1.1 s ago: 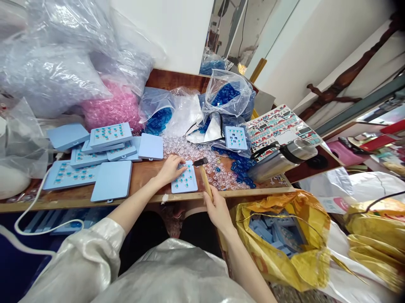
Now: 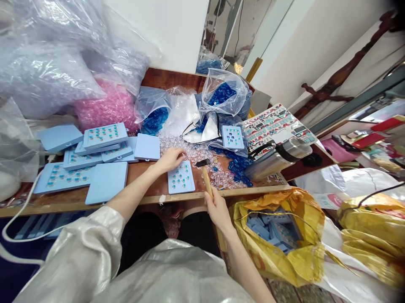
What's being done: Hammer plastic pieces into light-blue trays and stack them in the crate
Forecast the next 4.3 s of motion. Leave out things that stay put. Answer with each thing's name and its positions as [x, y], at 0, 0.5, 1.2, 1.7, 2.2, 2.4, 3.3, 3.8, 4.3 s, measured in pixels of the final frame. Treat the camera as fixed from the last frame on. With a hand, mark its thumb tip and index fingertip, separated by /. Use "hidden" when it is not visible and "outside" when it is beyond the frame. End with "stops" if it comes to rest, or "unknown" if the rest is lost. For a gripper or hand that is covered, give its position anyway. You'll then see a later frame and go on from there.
small wooden-handled hammer: [207, 180] [206, 180] [207, 174] [205, 176] [204, 176] [204, 176] [198, 177] [207, 178] [205, 179]
left hand: [185, 157]/[187, 157] [187, 165]/[188, 164] [174, 158]/[179, 157] [164, 160]/[168, 160] [174, 162]/[174, 160] [188, 172]/[188, 170] [186, 170]/[187, 167] [167, 164]/[170, 164] [180, 175]/[182, 173]

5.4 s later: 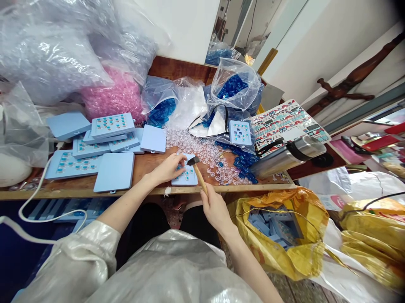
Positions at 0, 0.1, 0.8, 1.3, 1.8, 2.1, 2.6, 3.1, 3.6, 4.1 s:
small wooden-handled hammer: [199, 175] [198, 176] [213, 176] [206, 177] [196, 180] [195, 181] [191, 181] [206, 179] [197, 181] [197, 181]
left hand: [184, 169]/[187, 163] [183, 169]/[187, 163] [176, 158]/[176, 156] [179, 173]/[179, 171] [178, 175]/[179, 171] [177, 176]/[178, 173] [174, 175]/[176, 171] [177, 175]/[177, 169] [179, 175]/[178, 171] [176, 175]/[176, 173]
right hand: [202, 192]/[199, 184] [203, 192]/[200, 184] [211, 188]/[209, 183] [206, 191]/[203, 183] [199, 197]/[195, 189] [198, 199]/[194, 190] [194, 198]/[190, 189] [206, 195]/[202, 188] [200, 198]/[196, 191] [199, 198]/[196, 191]

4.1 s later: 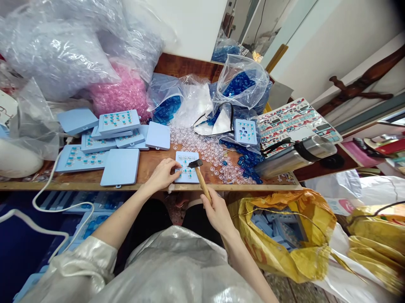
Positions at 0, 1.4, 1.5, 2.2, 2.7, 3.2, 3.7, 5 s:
small wooden-handled hammer: [201, 178] [207, 182] [206, 182] [209, 181] [211, 181] [203, 181] [204, 183] [216, 183]
left hand: [181, 172]/[181, 170] [186, 173]/[186, 169] [186, 172]/[185, 169] [184, 148]/[187, 149] [194, 171]/[194, 167] [192, 174]/[192, 170] [192, 174]/[191, 170] [184, 147]/[188, 144]
right hand: [203, 196]/[200, 189] [208, 198]/[205, 189] [207, 198]/[204, 189] [211, 197]/[208, 189] [212, 197]/[209, 189] [208, 198]/[204, 189] [208, 199]/[205, 191] [216, 197]/[213, 190]

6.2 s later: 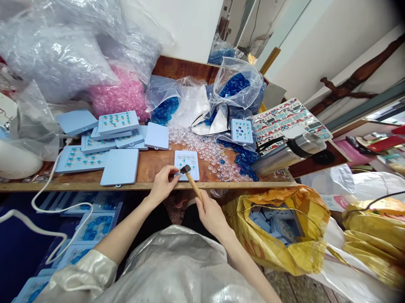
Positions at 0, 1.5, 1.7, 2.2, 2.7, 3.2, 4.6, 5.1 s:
small wooden-handled hammer: [192, 183] [233, 175] [233, 175] [225, 176] [196, 170] [208, 169] [199, 169] [223, 168]
left hand: [178, 177]/[178, 174] [189, 151]/[191, 151] [186, 160]/[187, 156] [182, 164]/[182, 164] [180, 165]/[181, 162] [167, 122]/[169, 118] [185, 158]/[187, 158] [209, 127]/[215, 124]
right hand: [199, 200]/[195, 192] [228, 183]/[226, 178] [228, 182]/[226, 177] [220, 185]/[218, 179] [200, 188]/[195, 182] [208, 180]/[205, 173] [204, 182]/[200, 177] [219, 177]/[215, 171]

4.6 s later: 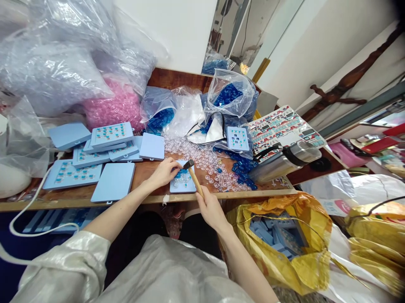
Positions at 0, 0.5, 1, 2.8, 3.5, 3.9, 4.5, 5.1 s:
small wooden-handled hammer: [195, 179] [219, 177] [218, 178] hidden [215, 183] [226, 180] stops
small translucent blue plastic piece: hidden hidden [199, 140] [189, 176] stops
left hand: [180, 168]/[183, 168] [205, 134]/[211, 131] [201, 143]/[202, 137] [193, 182]/[191, 179] [191, 174]/[190, 169] [204, 152]/[207, 151] [215, 148]/[217, 148] [167, 137]/[170, 131]
right hand: [200, 194]/[196, 188] [215, 187]/[211, 180] [215, 187]/[211, 181] unknown

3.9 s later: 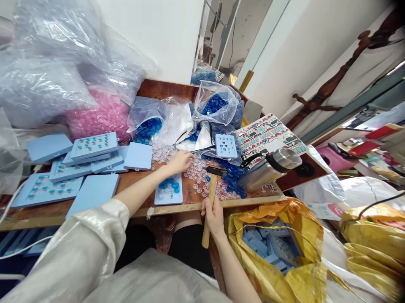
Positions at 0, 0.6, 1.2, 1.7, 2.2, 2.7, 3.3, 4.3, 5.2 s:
small wooden-handled hammer: [212, 190] [214, 191] [212, 188] [210, 188] [210, 189] [197, 207] [195, 211] [181, 187] [187, 202]
long translucent blue plastic piece: hidden hidden [159, 142] [146, 160] stops
left hand: [191, 162]/[194, 160] [203, 157]/[205, 157] [154, 147]/[157, 141] [164, 194]/[167, 193] [169, 200]/[170, 200] [172, 200]/[173, 195] [173, 200]/[172, 196] [167, 200]/[168, 195] [164, 199]/[166, 198]
right hand: [207, 199]/[205, 192] [208, 201]/[206, 194] [206, 197]/[204, 192] [205, 197]/[203, 191] [205, 197]/[203, 191] [195, 223]/[193, 212] [193, 230]/[189, 221] [177, 201]/[178, 197] [187, 216]/[184, 209]

